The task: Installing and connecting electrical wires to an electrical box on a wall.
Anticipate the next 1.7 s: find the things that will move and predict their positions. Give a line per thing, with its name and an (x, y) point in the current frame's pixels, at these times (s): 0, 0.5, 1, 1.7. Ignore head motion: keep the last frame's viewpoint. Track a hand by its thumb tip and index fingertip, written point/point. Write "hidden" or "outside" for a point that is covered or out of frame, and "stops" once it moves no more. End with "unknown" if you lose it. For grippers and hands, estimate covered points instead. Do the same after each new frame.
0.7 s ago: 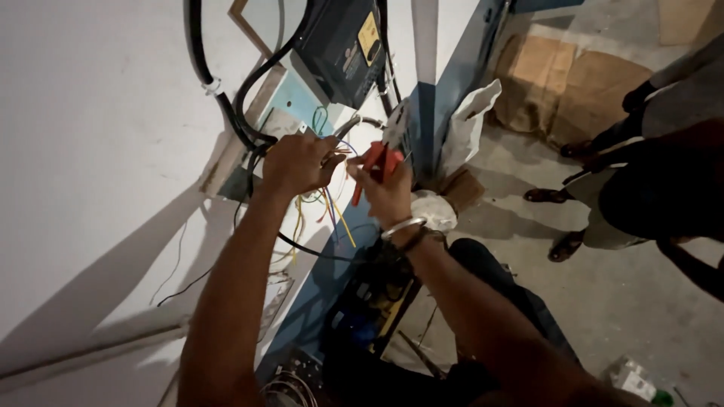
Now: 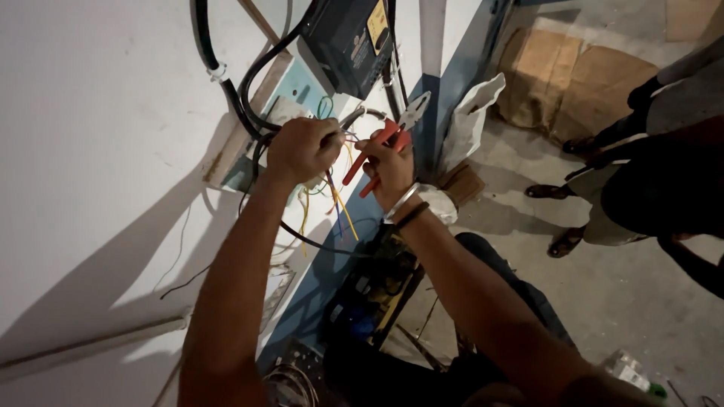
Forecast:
red-handled pliers: (391, 138) (347, 177) (346, 169) (351, 157)
left hand: (347, 139)/(333, 140) (341, 131)/(337, 129) (338, 134)/(335, 130) (361, 169)/(327, 143)
right hand: (363, 143)/(376, 137) (344, 190)/(334, 178) (336, 184)/(335, 180) (349, 170)/(345, 173)

